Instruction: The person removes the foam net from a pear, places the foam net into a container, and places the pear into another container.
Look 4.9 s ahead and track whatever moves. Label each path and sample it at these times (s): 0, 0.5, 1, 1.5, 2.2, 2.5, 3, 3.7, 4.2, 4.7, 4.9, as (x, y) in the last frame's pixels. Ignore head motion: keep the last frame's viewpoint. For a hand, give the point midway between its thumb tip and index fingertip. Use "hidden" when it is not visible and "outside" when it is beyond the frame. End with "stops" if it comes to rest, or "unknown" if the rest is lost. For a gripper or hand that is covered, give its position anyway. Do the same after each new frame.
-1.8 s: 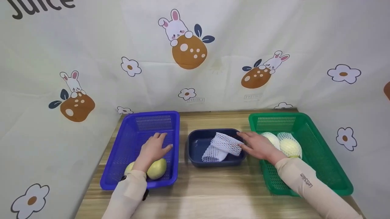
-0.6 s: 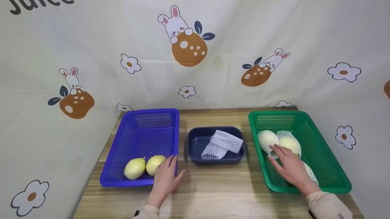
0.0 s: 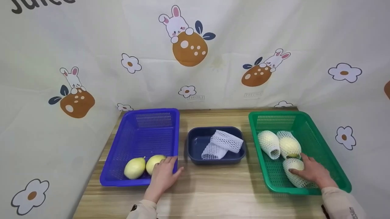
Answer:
yellow pear: (296, 170) (294, 168) (294, 166) (280, 150) (221, 166) (216, 172) (215, 176) (215, 180) stops
white foam net: (296, 173) (294, 172) (294, 169) (279, 151) (217, 166) (212, 172) (212, 176) (212, 180) (214, 179) stops
left hand: (178, 164) (178, 163) (177, 162) (178, 162) (178, 162) (178, 162) (178, 162) (192, 164) (205, 177) (211, 180) (212, 179)
right hand: (293, 163) (290, 168) (291, 167) (276, 151) (219, 168) (213, 174) (212, 178) (213, 181) (216, 181) stops

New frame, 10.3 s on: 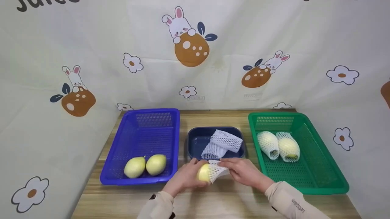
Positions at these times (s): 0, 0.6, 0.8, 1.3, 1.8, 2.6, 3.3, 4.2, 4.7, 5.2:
yellow pear: (205, 173) (188, 151) (180, 145) (166, 137) (160, 138) (160, 144) (162, 149) stops
white foam net: (218, 171) (215, 148) (216, 140) (216, 129) (216, 122) (214, 124) (215, 129) (217, 142) (217, 143) (220, 143)
left hand: (206, 175) (188, 153) (181, 147) (167, 139) (159, 139) (159, 145) (161, 149) (162, 149) (161, 149) (165, 143)
right hand: (222, 168) (220, 148) (220, 142) (219, 129) (220, 124) (219, 127) (219, 130) (215, 147) (214, 150) (221, 140)

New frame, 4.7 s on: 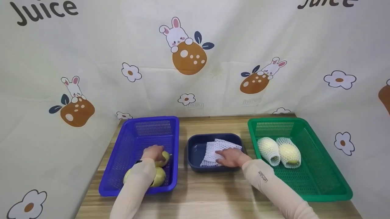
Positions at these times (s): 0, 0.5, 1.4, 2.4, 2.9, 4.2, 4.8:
yellow pear: (268, 148) (268, 148) (268, 148) (269, 149) (268, 148) (267, 149) (270, 141)
white foam net: (269, 151) (269, 151) (269, 151) (270, 152) (268, 151) (267, 152) (270, 143)
left hand: (161, 157) (165, 151) (179, 154) (181, 168) stops
right hand: (214, 158) (221, 147) (246, 137) (261, 141) (260, 147) (259, 150) (265, 140)

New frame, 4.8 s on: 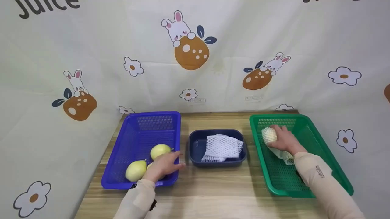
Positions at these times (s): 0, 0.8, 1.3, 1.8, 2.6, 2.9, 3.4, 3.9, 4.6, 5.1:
yellow pear: (271, 137) (237, 142) (218, 171) (216, 179) (218, 182) stops
white foam net: (272, 139) (237, 144) (217, 171) (215, 179) (218, 182) stops
left hand: (181, 162) (182, 162) (180, 162) (182, 162) (204, 177) (208, 181) (211, 180) (213, 181) (211, 181) (208, 178)
right hand: (267, 137) (233, 144) (215, 173) (213, 182) (218, 183) (219, 184) (216, 186) (218, 187) (221, 184) (222, 185)

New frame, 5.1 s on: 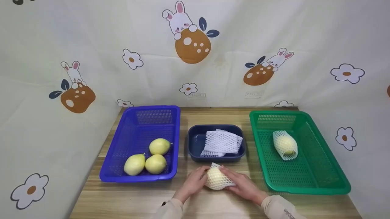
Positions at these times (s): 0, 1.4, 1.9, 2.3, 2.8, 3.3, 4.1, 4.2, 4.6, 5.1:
yellow pear: (216, 178) (216, 178) (217, 178) (215, 179) (213, 178) (208, 179) (196, 155) (195, 153) (185, 144) (163, 130)
white foam net: (219, 178) (220, 179) (221, 180) (220, 181) (221, 181) (220, 179) (214, 158) (213, 155) (213, 137) (221, 121)
left hand: (206, 173) (213, 176) (214, 178) (213, 180) (213, 179) (208, 180) (196, 156) (195, 154) (184, 146) (162, 132)
right hand: (220, 180) (218, 181) (220, 181) (220, 181) (224, 179) (223, 179) (217, 159) (217, 156) (217, 142) (222, 127)

